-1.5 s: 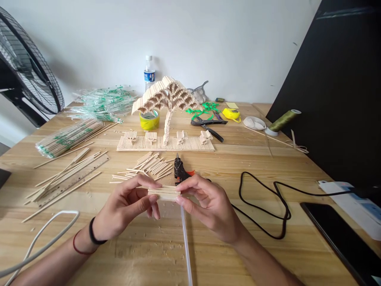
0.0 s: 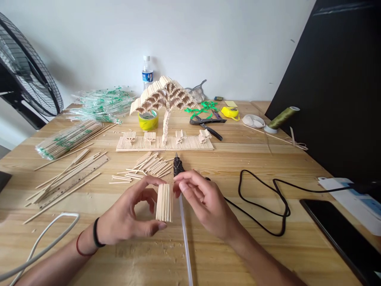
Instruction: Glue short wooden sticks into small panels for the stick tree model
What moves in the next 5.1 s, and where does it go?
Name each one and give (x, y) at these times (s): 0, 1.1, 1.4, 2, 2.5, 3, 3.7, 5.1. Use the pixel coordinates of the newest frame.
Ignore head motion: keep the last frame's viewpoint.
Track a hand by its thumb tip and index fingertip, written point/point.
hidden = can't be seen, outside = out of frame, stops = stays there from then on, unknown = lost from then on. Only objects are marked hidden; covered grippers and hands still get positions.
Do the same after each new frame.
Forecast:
small panel of glued wooden sticks: (165, 203) (166, 184) (165, 188) (165, 189) (168, 186) (167, 189) (167, 182) (167, 190)
left hand: (165, 224)/(166, 186) (156, 184)/(152, 188) (155, 187)/(149, 191) (154, 189)/(146, 195) (157, 183)/(152, 188) (156, 189)/(152, 192) (155, 182)/(150, 183) (158, 205)/(154, 195)
right hand: (178, 184)/(173, 184) (175, 185)/(178, 185) (175, 189)/(182, 190) (175, 189)/(182, 192) (178, 184)/(184, 187) (178, 188)/(186, 191) (177, 185)/(180, 184) (180, 185)/(178, 185)

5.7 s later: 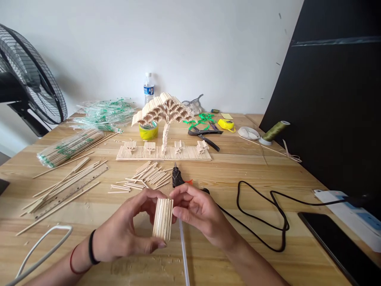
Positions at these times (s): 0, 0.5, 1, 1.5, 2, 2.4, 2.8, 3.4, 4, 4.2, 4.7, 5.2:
small panel of glued wooden sticks: (163, 219) (159, 207) (157, 204) (173, 199) (166, 194) (166, 193) (165, 194) (166, 199) (166, 195) (164, 197) (161, 196) (163, 208)
left hand: (165, 245)/(169, 204) (162, 226)/(161, 190) (164, 221)/(159, 191) (154, 202)/(160, 189) (156, 198)/(151, 200) (155, 193)/(151, 196) (156, 193)/(152, 197) (151, 195)/(151, 200) (155, 199)/(149, 198) (152, 199)/(149, 192) (161, 209)/(163, 216) (152, 207)/(155, 215)
right hand: (172, 211)/(171, 200) (171, 218)/(165, 184) (171, 214)/(165, 199) (183, 200)/(183, 197) (179, 194)/(181, 194) (177, 194)/(180, 193) (177, 194)/(179, 195) (182, 199)/(181, 201) (177, 196)/(177, 196) (175, 198)/(176, 202) (163, 208)/(163, 215) (173, 203)/(171, 198)

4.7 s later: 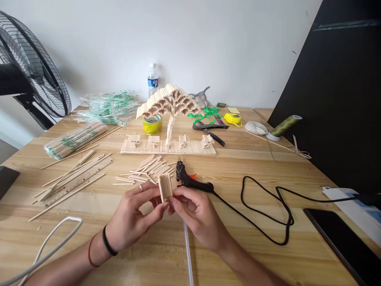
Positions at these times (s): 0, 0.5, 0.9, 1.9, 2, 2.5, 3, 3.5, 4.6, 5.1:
small panel of glued wooden sticks: (166, 188) (168, 200) (172, 202) (177, 212) (174, 220) (176, 243) (161, 187) (157, 184) (156, 188) (154, 187)
black hot glue gun with orange trigger: (183, 175) (183, 175) (183, 175) (183, 175) (183, 175) (183, 175) (184, 177) (202, 179) (196, 184) (195, 186)
left hand: (166, 201)/(168, 208) (156, 199)/(159, 207) (154, 196)/(160, 188) (161, 201)/(173, 186) (164, 219)/(180, 194) (160, 253)/(189, 214) (159, 202)/(163, 175) (161, 202)/(161, 171) (154, 208)/(159, 170) (153, 208)/(159, 170)
right hand: (168, 200)/(168, 207) (178, 195)/(176, 191) (184, 197)/(184, 198) (188, 204)/(189, 205) (185, 206)/(183, 207) (173, 213)/(173, 220) (197, 189)/(186, 176) (194, 188)/(196, 184) (187, 191)/(193, 195) (186, 193)/(193, 197)

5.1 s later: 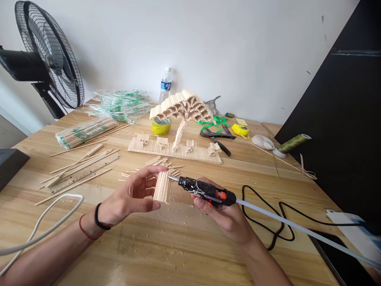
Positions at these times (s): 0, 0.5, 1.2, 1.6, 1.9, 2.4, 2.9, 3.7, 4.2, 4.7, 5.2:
black hot glue gun with orange trigger: (204, 191) (206, 195) (207, 203) (204, 199) (204, 193) (206, 190) (203, 201) (200, 203) (202, 193) (198, 195) (200, 193)
right hand: (193, 196)/(199, 202) (194, 204)/(196, 203) (198, 213)/(203, 220) (193, 206)/(198, 213) (193, 200)/(198, 208) (194, 197)/(196, 201) (193, 211)/(201, 217) (190, 213)/(201, 218) (191, 199)/(205, 208) stops

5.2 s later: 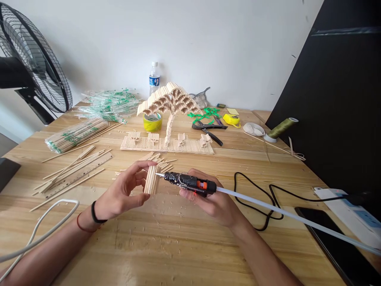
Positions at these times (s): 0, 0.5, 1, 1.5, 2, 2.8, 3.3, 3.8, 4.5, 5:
small panel of glued wooden sticks: (152, 180) (152, 179) (153, 179) (153, 178) (152, 173) (154, 176) (158, 180) (160, 182) (162, 188) (162, 188)
black hot glue gun with orange trigger: (188, 183) (188, 183) (194, 176) (191, 182) (193, 188) (192, 175) (179, 172) (177, 170) stops
left hand: (151, 195)/(157, 166) (151, 194)/(157, 163) (152, 195)/(157, 162) (151, 197)/(157, 161) (149, 190)/(153, 159) (151, 193)/(156, 161) (157, 194)/(158, 170) (159, 197)/(159, 171) (161, 202)/(161, 176) (161, 203)/(162, 176)
right hand: (179, 189)/(192, 197) (178, 189)/(190, 197) (183, 182)/(191, 187) (181, 190)/(188, 195) (185, 197)/(192, 201) (181, 181)/(186, 186) (186, 181)/(180, 169) (189, 177)/(193, 179) (190, 182)/(186, 176) (187, 188)/(187, 187)

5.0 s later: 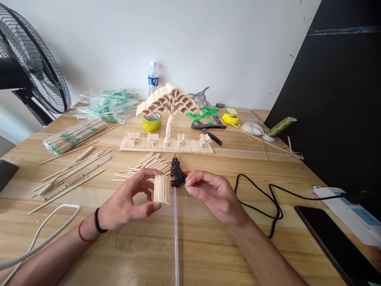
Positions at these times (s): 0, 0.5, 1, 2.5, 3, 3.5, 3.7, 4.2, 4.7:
small panel of glued wooden sticks: (162, 189) (162, 190) (162, 189) (166, 185) (167, 187) (165, 182) (163, 180) (159, 177) (161, 186)
left hand: (162, 204)/(162, 176) (161, 205)/(161, 177) (161, 204)/(161, 177) (158, 182)/(153, 185) (158, 184)/(153, 186) (156, 181)/(152, 186) (153, 179)/(149, 182) (151, 176)/(145, 178) (153, 184)/(146, 184)
right hand: (187, 189)/(187, 188) (193, 189)/(191, 187) (188, 184)/(186, 186) (175, 189)/(180, 188) (174, 191)/(182, 189) (174, 181)/(176, 182) (172, 179)/(174, 182) (167, 182)/(170, 182) (169, 192)/(173, 190)

